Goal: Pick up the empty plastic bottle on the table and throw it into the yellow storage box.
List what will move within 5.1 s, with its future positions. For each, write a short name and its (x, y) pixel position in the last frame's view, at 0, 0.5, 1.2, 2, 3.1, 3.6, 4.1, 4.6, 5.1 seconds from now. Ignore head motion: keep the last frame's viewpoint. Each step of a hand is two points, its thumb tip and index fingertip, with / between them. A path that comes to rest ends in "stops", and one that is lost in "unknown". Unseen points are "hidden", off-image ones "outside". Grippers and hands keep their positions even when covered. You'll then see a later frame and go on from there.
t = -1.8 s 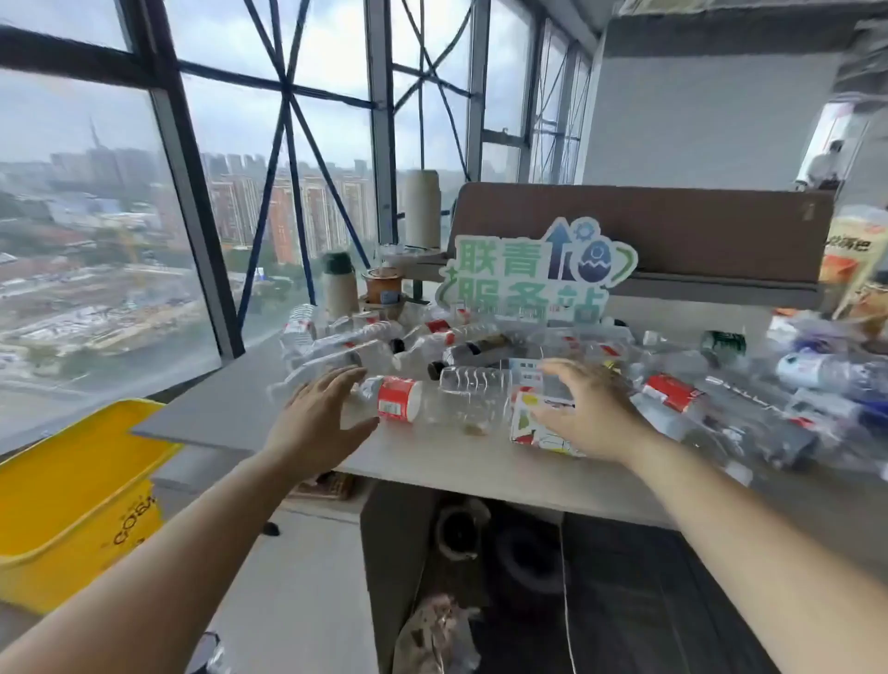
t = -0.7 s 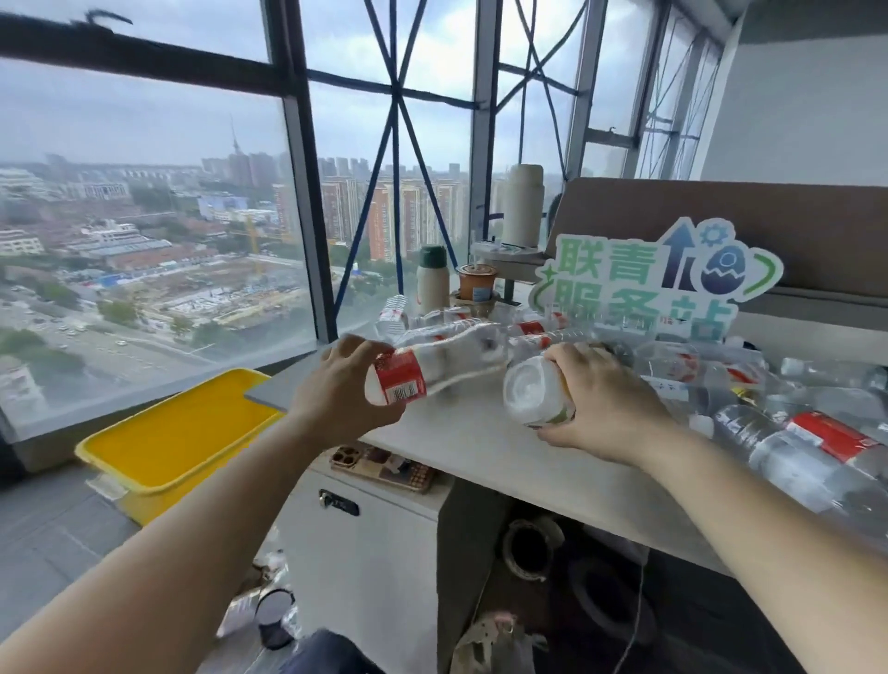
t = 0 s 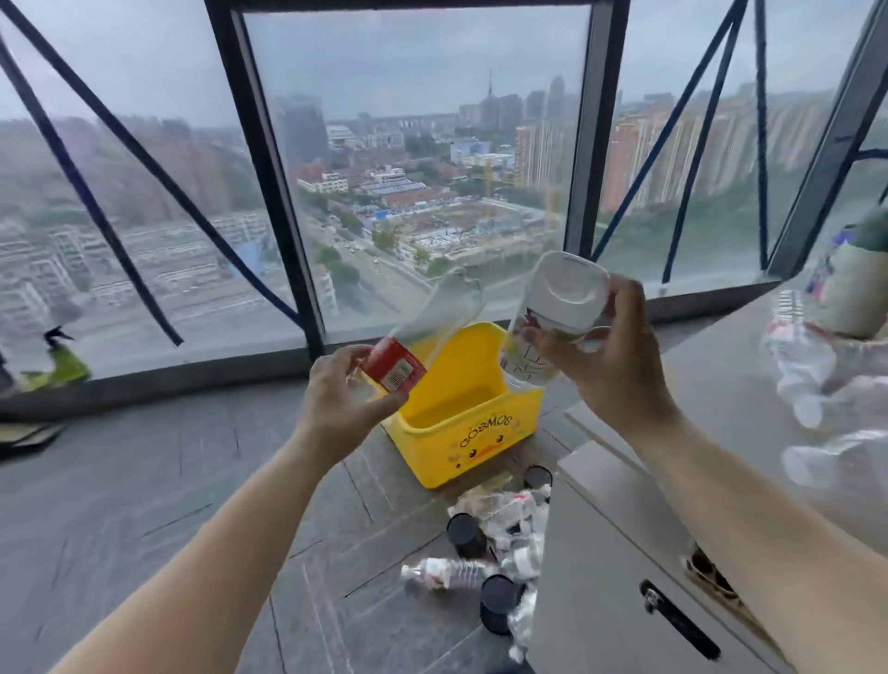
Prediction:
clear bottle with red barcode label: (420, 338) (424, 272) (428, 412) (428, 412) (428, 412) (428, 412) (428, 412) (428, 412) hidden
square bottle with colorful label: (552, 320) (523, 257) (472, 393) stops
clear water bottle with red-white label: hidden hidden hidden hidden outside (596, 237) (394, 193) hidden hidden
clear bottle with translucent cap: (886, 459) (886, 459) (886, 459) (886, 459) outside (728, 246) (482, 153) hidden hidden
left hand: (403, 394)/(377, 351) (402, 296)/(371, 263) (407, 323)/(392, 284) (693, 341)/(694, 302) (812, 433)/(805, 393) (564, 280)/(541, 249) (375, 202)/(355, 185) (419, 298)/(413, 287) (634, 339)/(631, 316)
right hand: (526, 332)/(581, 282) (471, 246)/(525, 207) (479, 311)/(505, 282) (786, 375)/(792, 332) outside (693, 308)/(757, 239) (439, 181)/(489, 151) (463, 298)/(484, 285) (705, 350)/(725, 324)

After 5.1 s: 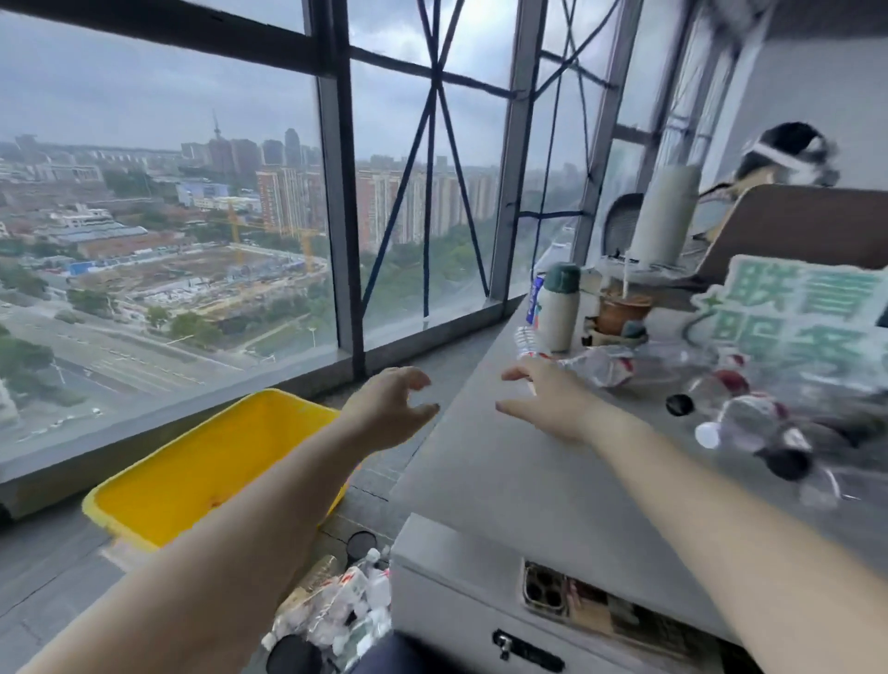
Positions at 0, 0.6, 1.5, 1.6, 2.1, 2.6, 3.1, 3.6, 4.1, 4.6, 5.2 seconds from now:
small ribbed water bottle: (527, 347) (527, 347) (479, 377) (447, 373) (140, 308) hidden hidden hidden hidden hidden hidden
small clear bottle with red-white label: (604, 367) (604, 367) (621, 365) (583, 366) (222, 290) hidden hidden hidden hidden hidden hidden
white-capped bottle with red-white label: (746, 421) (746, 421) (746, 421) (746, 421) (746, 421) (746, 421) (746, 421) (746, 421) (753, 424) (496, 380) (161, 299)
large wide clear ribbed bottle: outside outside outside outside outside outside outside outside outside (618, 397) (237, 273)
left hand: (437, 402)/(428, 379) (573, 428)/(563, 373) (464, 411)/(455, 376) (435, 407)/(424, 373) (126, 333)/(89, 286) (194, 430)/(166, 396) (489, 398)/(482, 374) (735, 453)/(710, 404) (736, 448)/(716, 418) (482, 405)/(474, 373) (126, 338)/(79, 281)
right hand: (495, 401)/(500, 372) (613, 404)/(622, 370) (545, 392)/(540, 372) (518, 389)/(520, 361) (258, 283)/(278, 247) (273, 387)/(287, 349) (545, 398)/(552, 363) (866, 539)/(878, 460) (878, 555)/(859, 468) (580, 416)/(616, 334) (221, 295)/(277, 240)

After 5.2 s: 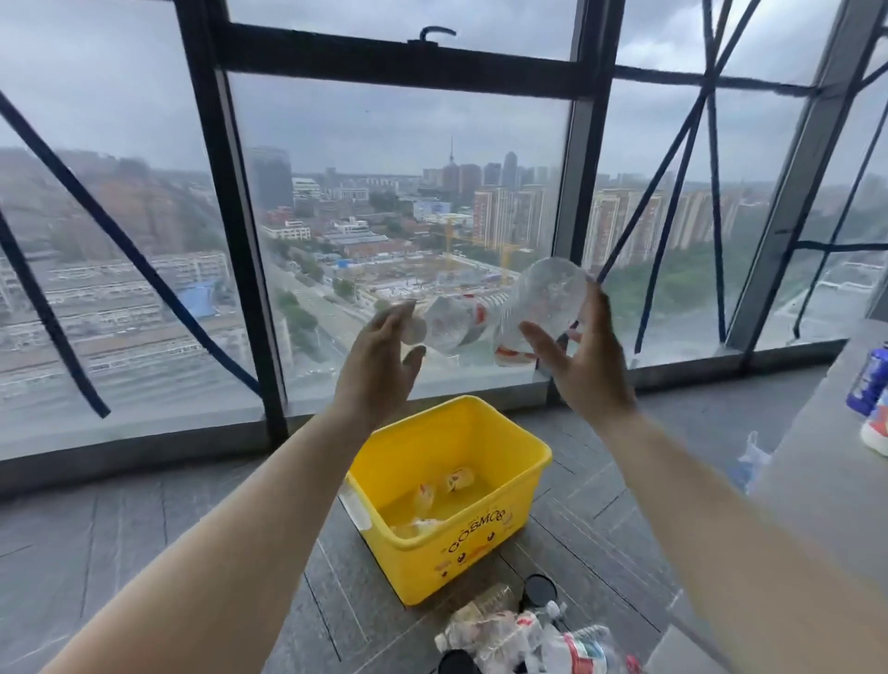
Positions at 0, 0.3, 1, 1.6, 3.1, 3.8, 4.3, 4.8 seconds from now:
cola bottle with black cap and red label: outside outside outside outside (427, 435) hidden hidden hidden
black-capped bottle with dark label: outside outside outside outside (447, 486) hidden hidden hidden
left hand: (428, 351)/(405, 296) (434, 434)/(414, 381) outside outside (402, 473)/(393, 398) (793, 527)/(784, 484) outside unknown
right hand: (519, 327)/(574, 276) (509, 441)/(532, 399) outside outside (505, 474)/(509, 418) outside/(885, 493) unknown

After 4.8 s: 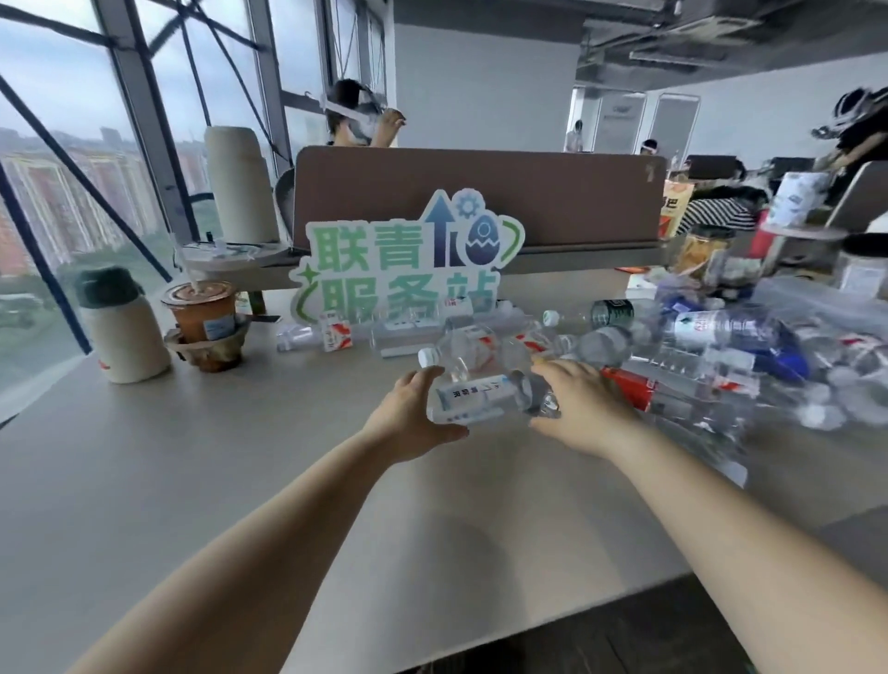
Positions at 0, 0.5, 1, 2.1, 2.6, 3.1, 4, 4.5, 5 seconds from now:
gray-capped bottle with white label: (486, 397) (360, 448) hidden hidden hidden hidden hidden hidden hidden
large clear bottle with pale label: (638, 421) (500, 438) outside hidden hidden hidden hidden hidden hidden
ribbed water bottle with red-white label: (516, 350) (516, 350) (516, 350) (516, 350) (516, 350) (516, 350) (496, 366) outside hidden
yellow-capped bottle with red label: (641, 392) (641, 392) (641, 392) (641, 392) (641, 392) (641, 392) (599, 414) (52, 363) hidden
left hand: (465, 429)/(441, 366) (328, 480)/(307, 424) unknown
right hand: (527, 417)/(532, 358) (477, 472)/(485, 400) outside outside outside (489, 418)/(505, 373) (588, 444)/(598, 379) outside/(48, 361) unknown

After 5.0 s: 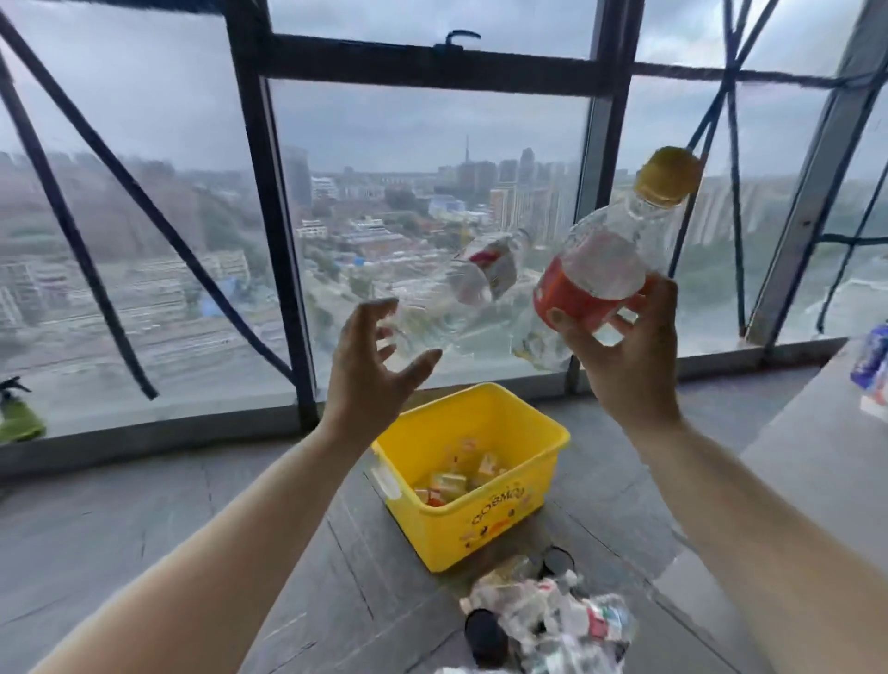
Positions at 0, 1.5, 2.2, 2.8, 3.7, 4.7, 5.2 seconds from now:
gray-capped bottle with white label: outside outside outside outside (631, 338) hidden hidden
white-capped water bottle with red-white label: outside outside outside outside (770, 336) hidden hidden
left hand: (440, 352)/(399, 304) outside outside outside (604, 388)/(583, 320) (484, 409)/(471, 353) (851, 479)/(833, 409)
right hand: (555, 314)/(618, 272) outside outside outside (765, 375)/(821, 309) (550, 409)/(563, 368) outside

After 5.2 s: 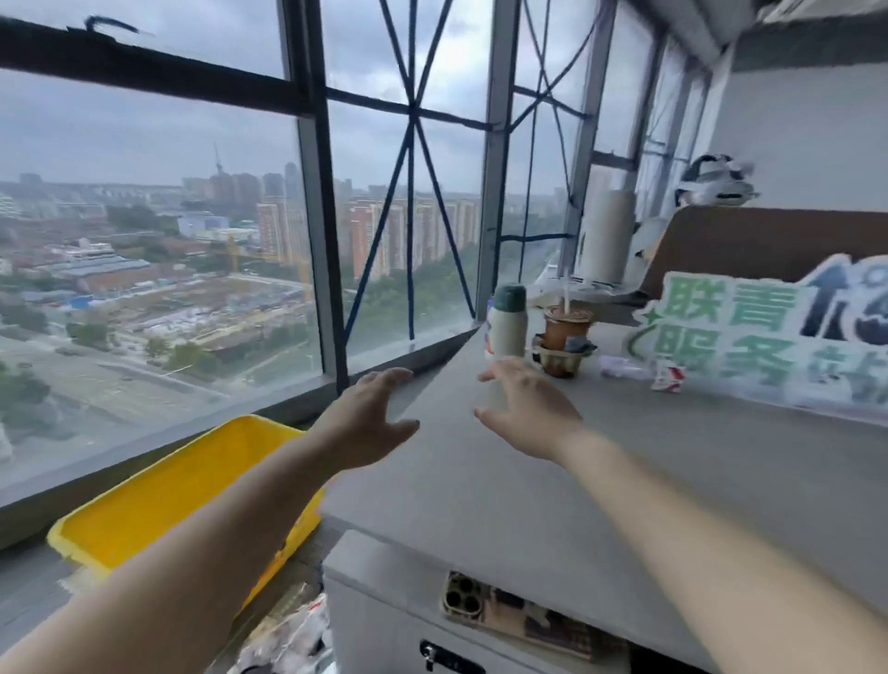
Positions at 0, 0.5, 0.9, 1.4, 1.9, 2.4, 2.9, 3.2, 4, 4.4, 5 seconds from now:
ribbed bottle with red-white label: (659, 374) (659, 374) (659, 374) (676, 385) (590, 301) (157, 281) (125, 285) hidden hidden hidden hidden
clear ribbed bottle with white cap: (828, 386) (828, 386) (828, 386) (802, 394) (716, 305) (256, 268) (175, 307) hidden hidden hidden hidden
left hand: (416, 421)/(410, 371) (667, 411)/(653, 365) (694, 389)/(679, 341) (690, 396)/(673, 355) (585, 347)/(553, 297) (153, 354)/(96, 301) (97, 346)/(36, 307) (108, 429)/(59, 407) (543, 405)/(528, 372) outside outside
right hand: (475, 403)/(479, 375) (790, 448)/(793, 424) (815, 416)/(832, 376) (801, 413)/(808, 372) (693, 321)/(726, 284) (223, 291)/(280, 245) (151, 335)/(206, 292) (220, 410)/(251, 379) (634, 405)/(648, 364) outside outside

